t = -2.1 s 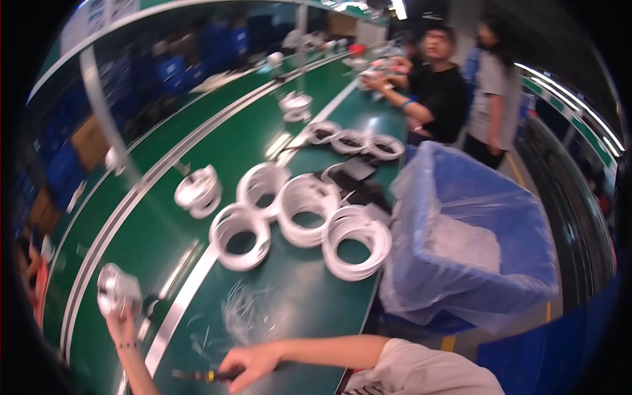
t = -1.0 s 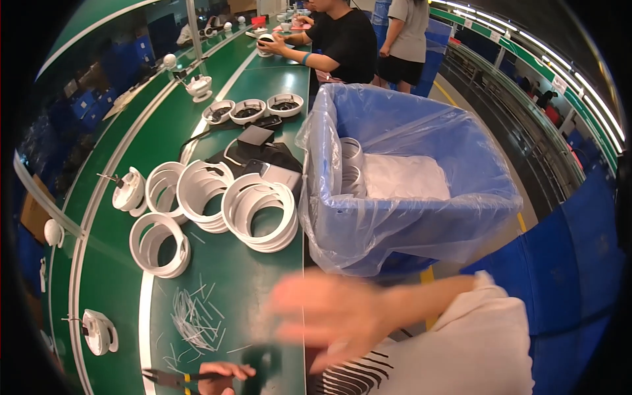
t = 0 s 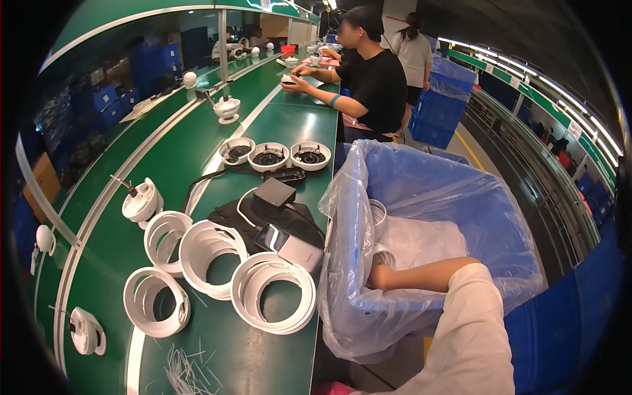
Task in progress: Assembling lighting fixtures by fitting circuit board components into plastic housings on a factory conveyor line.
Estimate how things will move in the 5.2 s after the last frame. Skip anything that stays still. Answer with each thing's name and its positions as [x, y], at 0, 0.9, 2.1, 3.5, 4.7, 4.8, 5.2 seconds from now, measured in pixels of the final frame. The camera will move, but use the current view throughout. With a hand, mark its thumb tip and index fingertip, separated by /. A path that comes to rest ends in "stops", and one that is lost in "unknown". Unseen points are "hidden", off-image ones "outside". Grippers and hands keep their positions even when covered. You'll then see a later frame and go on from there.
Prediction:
stack of white plastic rings: [381, 263] [308, 334] [190, 363] [191, 338] [207, 358] stops
right hand: [370, 288]/[373, 282] [340, 330]/[318, 320] outside/[200, 388] [220, 365]/[208, 360] outside outside outside

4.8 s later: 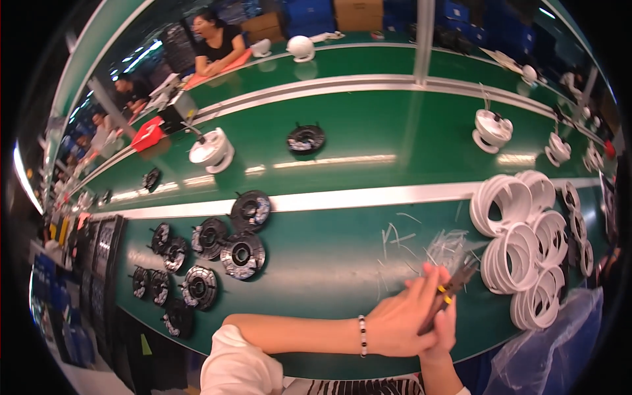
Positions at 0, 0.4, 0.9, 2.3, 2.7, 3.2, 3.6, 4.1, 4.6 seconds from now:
yellow and black cutting pliers: [450, 288] [456, 296] [440, 318] [309, 345] [359, 342] [425, 350] [431, 326] [382, 278] [383, 268]
white dome housing with wires: [211, 149] [211, 149] [211, 149] [211, 149] [211, 149] [271, 133] [331, 150] [341, 243] [339, 254]
black disc with circuit board: [306, 139] [306, 139] [325, 130] [136, 310] [124, 270] [127, 282] stops
left hand: [436, 330]/[432, 272] [439, 326]/[438, 306] [343, 146]/[342, 140] [140, 324]/[136, 319] [128, 279]/[129, 270] [284, 129]/[294, 132] [329, 181]/[339, 169] [326, 268]/[338, 249] [322, 274]/[333, 248]
right hand: [441, 315]/[440, 269] [468, 295]/[442, 274] [471, 321]/[427, 300] [334, 363]/[291, 363] [363, 375]/[330, 362] [414, 375]/[391, 357] [442, 362]/[387, 342] [407, 313]/[345, 332] [408, 300]/[349, 320]

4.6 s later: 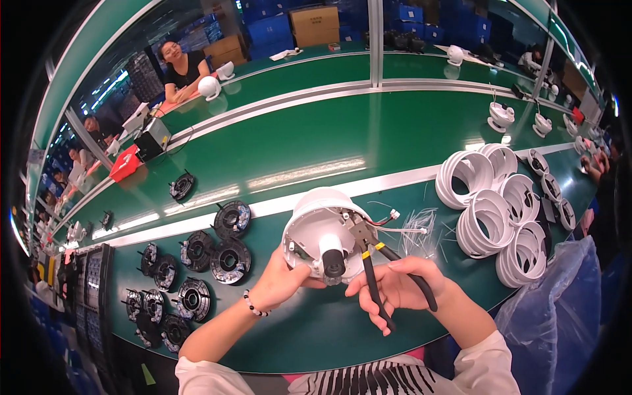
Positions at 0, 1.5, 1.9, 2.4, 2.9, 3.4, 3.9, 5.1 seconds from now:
yellow and black cutting pliers: [366, 242] [360, 344] [330, 349] [345, 341] [356, 320] [363, 316] [360, 309] [339, 286]
white dome housing with wires: [327, 235] [315, 153] [295, 70] [334, 119] [333, 126] [329, 109] stops
black disc with circuit board: [182, 186] [182, 186] [182, 186] [182, 186] [182, 186] [230, 163] [142, 192] [129, 270]
left hand: [315, 263]/[320, 240] [329, 197]/[303, 164] [359, 178]/[312, 131] [313, 161]/[326, 158] [331, 135]/[338, 139] [253, 171]/[248, 166] [142, 205]/[142, 196] [311, 349]/[303, 348]
right hand: [393, 263]/[347, 296] [380, 371]/[377, 362] [356, 377]/[349, 371] [355, 363]/[339, 358] [361, 347]/[340, 339] [366, 343]/[346, 335] [369, 333]/[346, 334] [320, 329]/[316, 325]

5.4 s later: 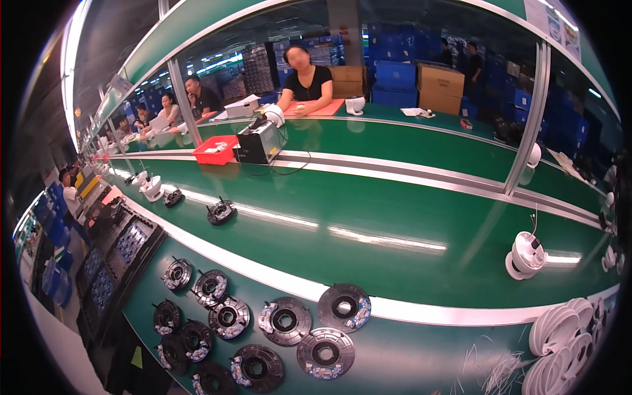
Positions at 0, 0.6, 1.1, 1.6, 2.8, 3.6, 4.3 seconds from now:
right hand: outside outside outside outside [515, 310]/[517, 295] [548, 322]/[551, 304] unknown

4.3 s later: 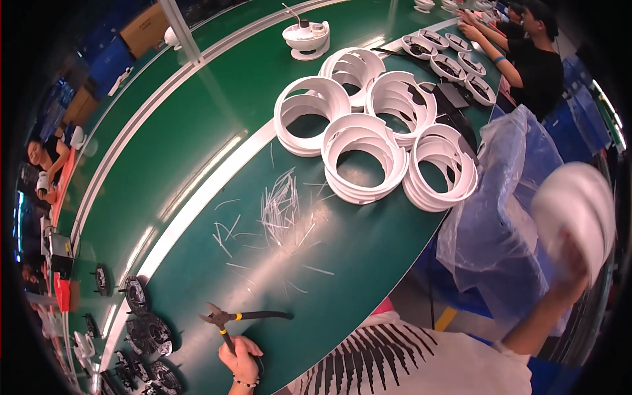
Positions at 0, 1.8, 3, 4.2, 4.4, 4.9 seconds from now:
yellow and black cutting pliers: [223, 318] [238, 278] [247, 283] [218, 273] [225, 268] [235, 278]
stack of white plastic rings: [575, 219] [401, 216] stops
left hand: [237, 333]/[249, 346] [246, 316]/[257, 324] [257, 314]/[266, 323] [256, 319]/[255, 304] [254, 316]/[262, 312] [259, 321]/[265, 314]

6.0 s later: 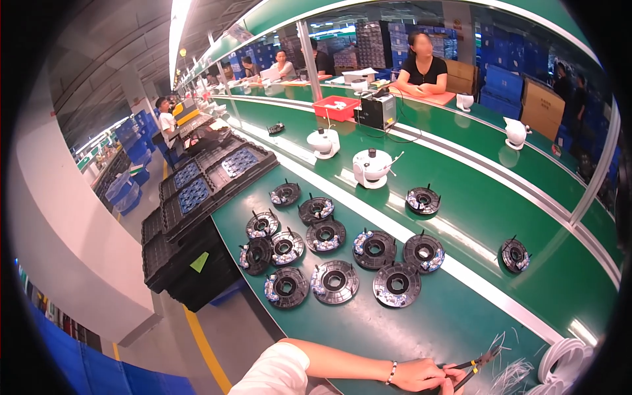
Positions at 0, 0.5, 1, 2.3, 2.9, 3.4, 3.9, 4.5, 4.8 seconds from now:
yellow and black cutting pliers: [478, 363] [472, 374] [478, 380] [462, 385] [447, 383] outside outside stops
white dome housing with wires: [372, 168] [372, 168] [372, 168] [372, 168] [372, 168] [372, 168] [372, 168] [372, 168] [466, 222]
black disc with circuit board: [515, 255] [515, 255] [515, 255] [481, 327] [420, 347] stops
black disc with circuit board: [423, 200] [423, 200] [423, 200] [423, 200] [423, 200] [490, 240] [460, 294] [441, 303] [441, 303]
left hand: [440, 382]/[434, 383] [470, 304]/[461, 313] [506, 271]/[505, 253] [458, 334]/[465, 328] [384, 392]/[395, 384] [478, 254]/[491, 243] [442, 309]/[449, 297] [411, 195]/[408, 195] [445, 198]/[444, 213]
right hand: [447, 378]/[446, 370] [442, 388]/[444, 383] [448, 394]/[448, 389] outside outside outside outside outside outside

